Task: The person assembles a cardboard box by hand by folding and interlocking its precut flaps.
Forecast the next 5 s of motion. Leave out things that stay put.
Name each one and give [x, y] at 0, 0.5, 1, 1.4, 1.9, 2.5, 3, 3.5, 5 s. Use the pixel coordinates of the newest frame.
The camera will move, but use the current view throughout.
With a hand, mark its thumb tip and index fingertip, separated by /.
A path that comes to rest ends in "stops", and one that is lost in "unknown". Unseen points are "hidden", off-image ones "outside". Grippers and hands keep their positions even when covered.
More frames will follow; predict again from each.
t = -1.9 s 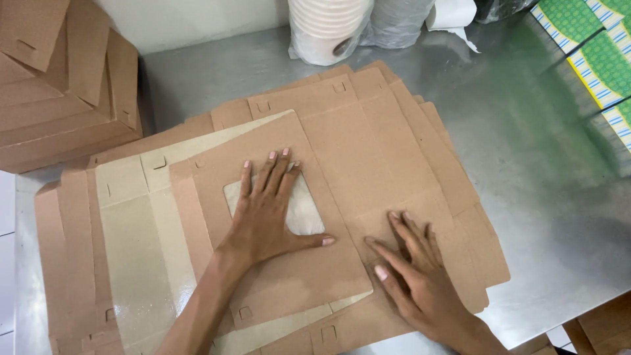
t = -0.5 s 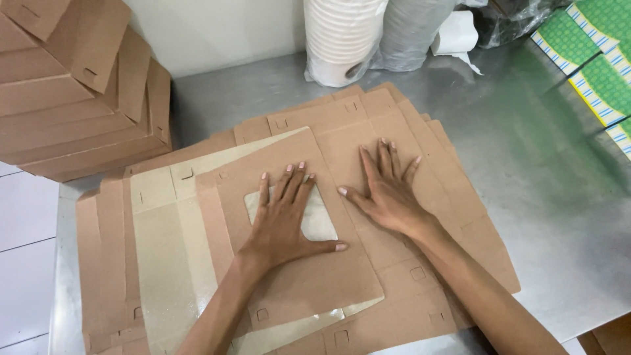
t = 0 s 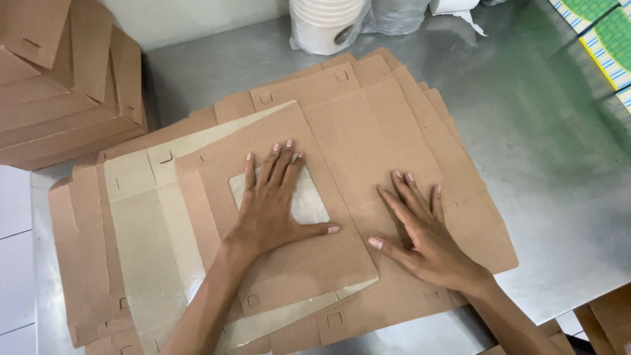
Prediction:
brown cardboard box blank with clear window: [256, 219] [254, 222] [251, 227] [251, 229] [255, 229] [257, 233] [254, 233] [251, 232] [250, 228]
left hand: [339, 232]/[304, 158] [336, 235]/[303, 160] [334, 237]/[300, 161] [334, 236]/[300, 162] [335, 235]/[303, 162] [221, 190]/[182, 159] [202, 180]/[180, 153] [202, 192]/[161, 166] [143, 169]/[180, 144]
right hand: [370, 245]/[376, 189] [345, 217]/[360, 161] [298, 141]/[325, 90] [305, 142]/[332, 101] [347, 229]/[367, 168] [354, 238]/[364, 186] [354, 238]/[362, 186] [352, 235]/[359, 185] [347, 234]/[343, 202]

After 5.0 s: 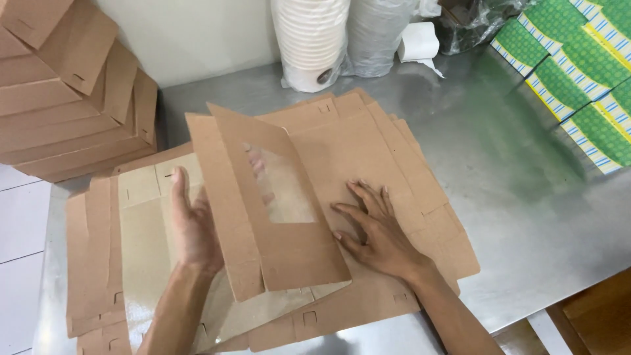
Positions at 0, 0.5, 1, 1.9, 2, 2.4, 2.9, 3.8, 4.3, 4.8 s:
brown cardboard box blank with clear window: [252, 222] [289, 208] [276, 216] [245, 189] [239, 182] [247, 194] [259, 204] [256, 202] [270, 197] [270, 195]
left hand: [176, 160]/[199, 154] [361, 325]/[361, 289] [312, 276]/[327, 256] [275, 58]/[255, 78] [291, 64]/[262, 72] [279, 70]/[272, 72] [266, 127]/[269, 91] [309, 207]/[295, 161] [308, 214]/[294, 166] [314, 213]/[297, 164]
right hand: [337, 235]/[334, 208] [335, 240]/[334, 198] [333, 230]/[330, 197] [347, 240]/[329, 220] [344, 240]/[322, 224] [333, 237]/[321, 218] [329, 224]/[325, 204] [399, 167]/[410, 141] [429, 152]/[433, 138] [447, 141]/[425, 142]

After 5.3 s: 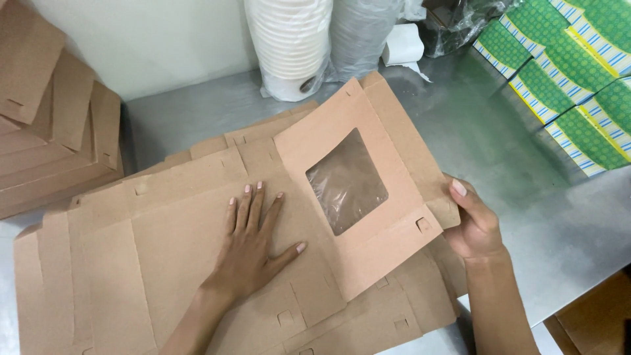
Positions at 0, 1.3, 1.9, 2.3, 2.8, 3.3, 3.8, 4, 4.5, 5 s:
brown cardboard box blank with clear window: [251, 235] [210, 254] [215, 251] [211, 252] [211, 248] [209, 246] [209, 247] [209, 248] stops
left hand: [303, 245]/[281, 194] [293, 228]/[278, 187] [300, 222]/[278, 181] [298, 226]/[275, 183] [295, 224]/[276, 182] [303, 253]/[276, 181] stops
right hand: [454, 185]/[417, 183] [296, 286]/[282, 251] [301, 193]/[304, 183] [281, 170]/[301, 151] [308, 224]/[317, 182] [326, 271]/[331, 225] [307, 223]/[312, 187] [295, 200]/[302, 168] [280, 164]/[287, 143] [308, 226]/[308, 197]

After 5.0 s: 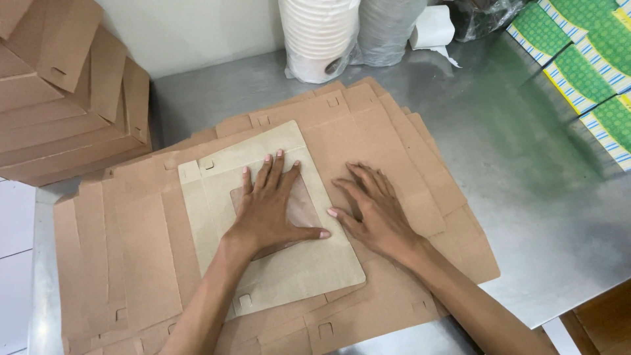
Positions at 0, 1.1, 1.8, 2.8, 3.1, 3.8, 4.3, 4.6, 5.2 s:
brown cardboard box blank with clear window: [235, 232] [235, 231] [243, 230] [260, 222] [295, 205] [250, 116] [253, 233] [241, 231] [219, 222]
left hand: [327, 241]/[299, 167] [327, 242]/[298, 169] [211, 180]/[174, 169] [224, 127]/[228, 124] outside/[316, 6] outside [84, 241]/[55, 226] [183, 218]/[144, 176] [272, 213]/[249, 173]
right hand: [331, 211]/[332, 183] [311, 162]/[318, 136] [329, 204]/[324, 180] [325, 198]/[317, 188] [312, 204]/[312, 167] [427, 135]/[436, 125] [395, 168]/[391, 163] [371, 212]/[379, 164] [354, 196]/[361, 156]

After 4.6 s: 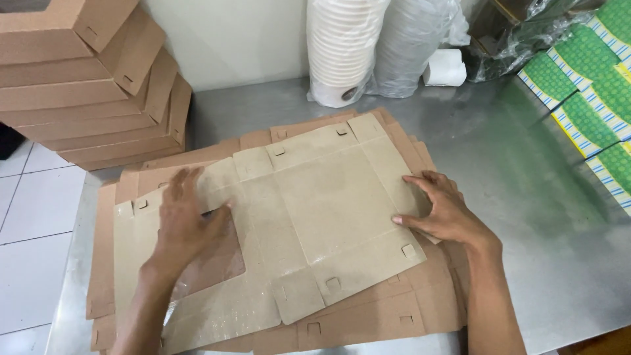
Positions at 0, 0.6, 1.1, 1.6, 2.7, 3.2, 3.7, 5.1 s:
brown cardboard box blank with clear window: [276, 225] [258, 214] [253, 209] [251, 202] [255, 202] [252, 196] [248, 200] [251, 204]
left hand: [228, 208]/[201, 168] [305, 212]/[287, 176] [349, 243]/[340, 200] [374, 255]/[364, 204] [376, 230]/[360, 191] [353, 195]/[353, 182] [351, 193]/[350, 184] [363, 214]/[372, 209]
right hand: [394, 221]/[404, 179] [380, 204]/[389, 171] [378, 212]/[374, 183] [419, 233]/[402, 200] [386, 210]/[377, 205] [384, 240]/[387, 225] [385, 233]/[377, 228] [374, 216]/[373, 228]

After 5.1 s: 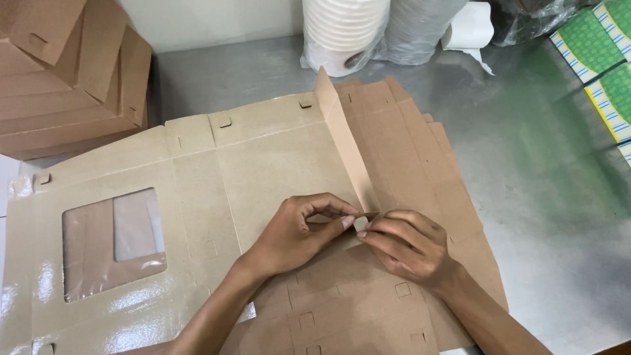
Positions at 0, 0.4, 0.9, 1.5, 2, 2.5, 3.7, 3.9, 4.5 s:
left hand: [353, 222]/[363, 215] [350, 218]/[361, 210] [349, 219]/[360, 215] [348, 229]/[360, 223] [347, 230]/[359, 221] [345, 230]/[348, 237] [351, 230]/[353, 242] [351, 227]/[349, 238] [353, 240]/[352, 241]
right hand: [366, 222]/[364, 238] [367, 222]/[365, 232] [364, 232]/[361, 242] [372, 235]/[360, 245] [372, 234]/[362, 244] [355, 244]/[353, 252] [350, 251]/[350, 247] [351, 243]/[351, 243] [356, 240]/[356, 235]

